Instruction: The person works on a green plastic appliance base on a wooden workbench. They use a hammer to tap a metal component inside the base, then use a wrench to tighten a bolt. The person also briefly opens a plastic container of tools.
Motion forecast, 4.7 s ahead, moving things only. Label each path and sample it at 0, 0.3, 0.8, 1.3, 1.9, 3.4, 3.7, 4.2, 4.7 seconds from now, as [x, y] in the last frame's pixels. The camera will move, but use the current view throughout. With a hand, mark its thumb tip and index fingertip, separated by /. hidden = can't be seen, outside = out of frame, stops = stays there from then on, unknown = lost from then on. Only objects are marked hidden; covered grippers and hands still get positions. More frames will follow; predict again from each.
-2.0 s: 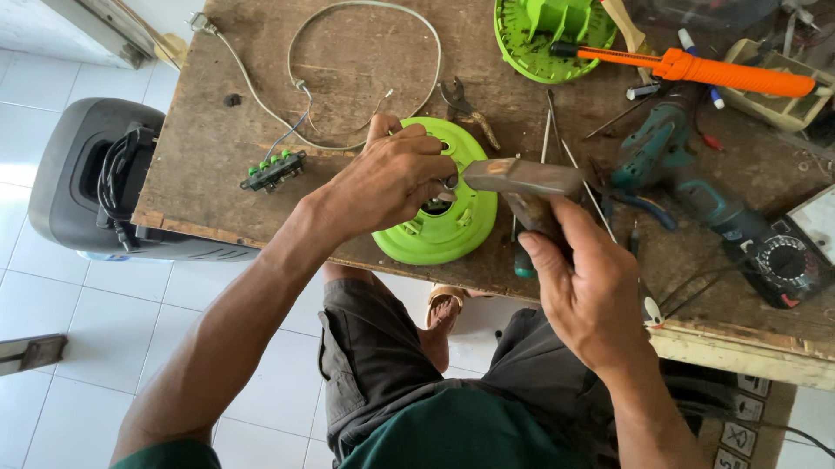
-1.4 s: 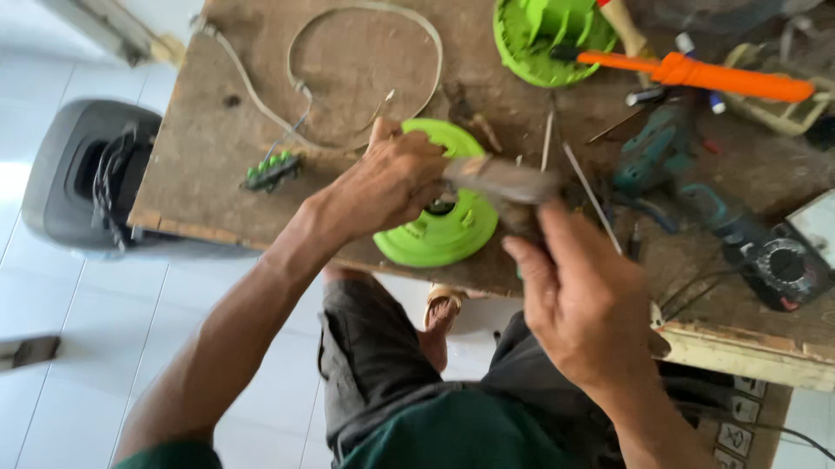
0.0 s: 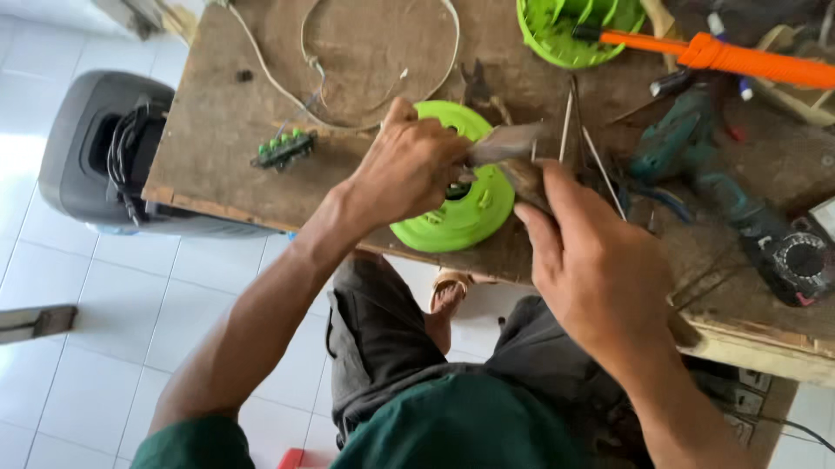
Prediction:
hammer with wooden handle: [518, 163] [515, 155] [530, 144] [531, 146] [519, 135] [586, 152] [569, 151] [604, 161] [592, 149]
small metal socket wrench: [462, 172] [465, 169] [471, 163] [469, 165] [470, 162] [461, 151] [471, 158] [473, 161] [456, 140]
left hand: [449, 156]/[445, 174] [437, 171]/[445, 168] [436, 167]/[443, 172] [455, 176]/[445, 182] [465, 168]/[453, 170] [469, 161]/[445, 160] [476, 169]/[456, 162] [475, 172]/[457, 164] [467, 155]/[444, 151]
right hand: [524, 211]/[540, 169] [523, 209]/[539, 161] [535, 198]/[549, 149] [534, 203]/[559, 152] [529, 188]/[547, 146] [587, 204]/[597, 164] [572, 208]/[602, 154] [584, 210]/[605, 225] [580, 207]/[619, 152]

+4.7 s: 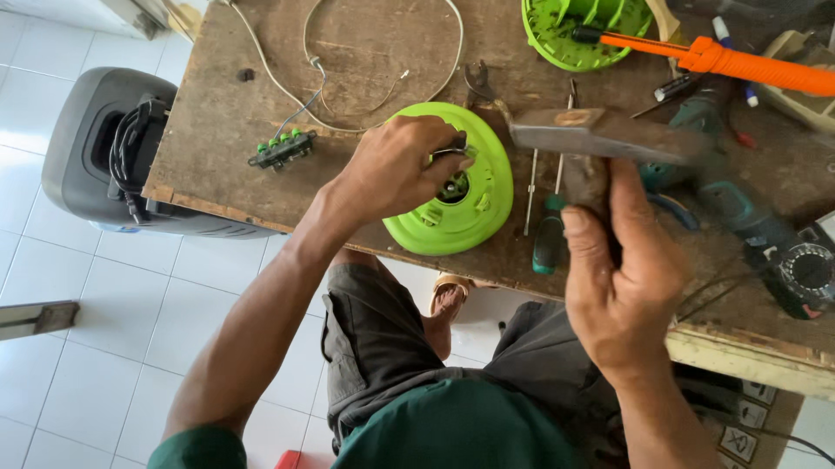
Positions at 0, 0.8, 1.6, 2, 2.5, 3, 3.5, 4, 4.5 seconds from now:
hammer with wooden handle: [587, 156] [592, 163] [578, 166] [529, 166] [543, 171] [531, 169] [533, 172] [539, 176] [512, 165]
small metal socket wrench: [454, 146] [460, 160] [464, 156] [453, 166] [461, 161] [458, 164] [451, 162] [465, 164] [458, 169]
left hand: [465, 161]/[442, 156] [468, 175]/[444, 171] [470, 168]/[445, 162] [468, 174]/[444, 169] [471, 170]/[445, 171] [470, 180]/[449, 173] [450, 166]/[461, 167] [449, 166]/[458, 168] [461, 171]/[446, 173]
right hand: [576, 214]/[614, 159] [578, 215]/[613, 161] [568, 218]/[602, 162] [534, 216]/[554, 166] [545, 220]/[568, 170] [536, 219]/[556, 167] [536, 221]/[565, 175] [541, 224]/[573, 177] [524, 218]/[538, 163]

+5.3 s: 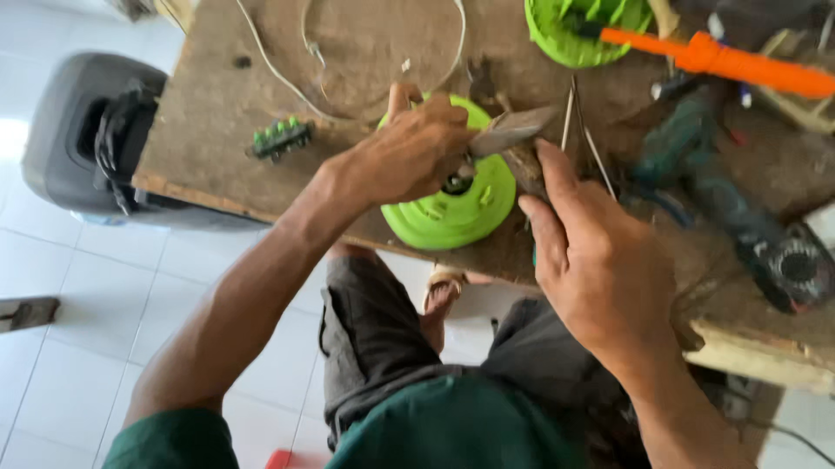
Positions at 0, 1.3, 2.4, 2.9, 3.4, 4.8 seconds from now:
hammer with wooden handle: [519, 147] [529, 142] [590, 186] [572, 195] [568, 196] [561, 178]
small metal socket wrench: [465, 162] [463, 162] [448, 107] [433, 171] [439, 173] [424, 172]
left hand: [452, 151]/[453, 158] [446, 147]/[436, 163] [461, 123]/[450, 116] [444, 181]/[430, 174] [441, 181]/[436, 175] [426, 181]/[416, 175]
right hand: [529, 202]/[538, 148] [531, 201]/[553, 152] [578, 233]/[599, 186] [561, 239]/[576, 196] [560, 235]/[574, 197] [555, 231]/[583, 185]

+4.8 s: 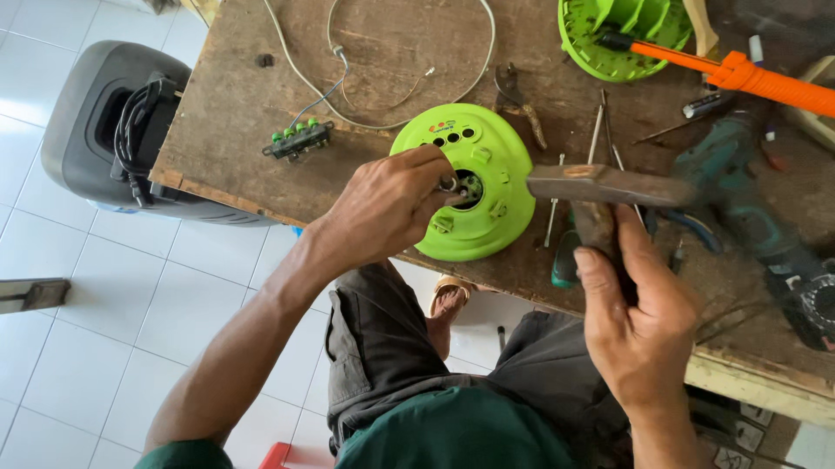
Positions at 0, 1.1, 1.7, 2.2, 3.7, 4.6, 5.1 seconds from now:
hammer with wooden handle: [596, 203] [585, 202] [586, 210] [563, 208] [567, 194] [506, 216] [514, 220]
small metal socket wrench: [449, 186] [451, 193] [450, 185] [459, 186] [469, 197] hidden hidden
left hand: [451, 195]/[441, 188] [451, 200]/[445, 195] [459, 194]/[438, 199] [468, 196]/[443, 198] [454, 207]/[457, 198] [435, 208]/[440, 205] [439, 209]/[451, 207]
right hand: [586, 258]/[620, 212] [576, 248]/[601, 205] [579, 257]/[602, 211] [562, 258]/[585, 206] [568, 243]/[587, 192] [524, 264]/[534, 213] [528, 271]/[542, 218]

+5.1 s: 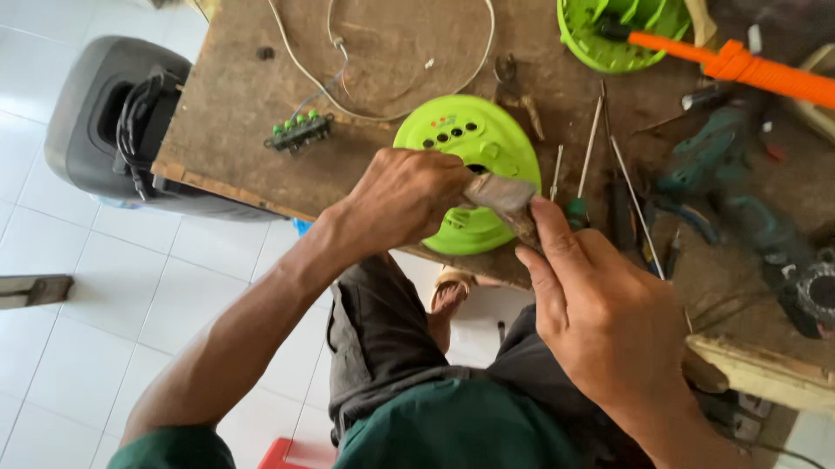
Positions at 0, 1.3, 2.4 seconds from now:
hammer with wooden handle: [509, 206] [543, 213] [640, 144]
left hand: [436, 199]/[448, 196] [462, 188]/[446, 192] [457, 196]/[457, 193]
right hand: [524, 255]/[536, 202] [547, 261]/[553, 239] [634, 193]/[661, 156]

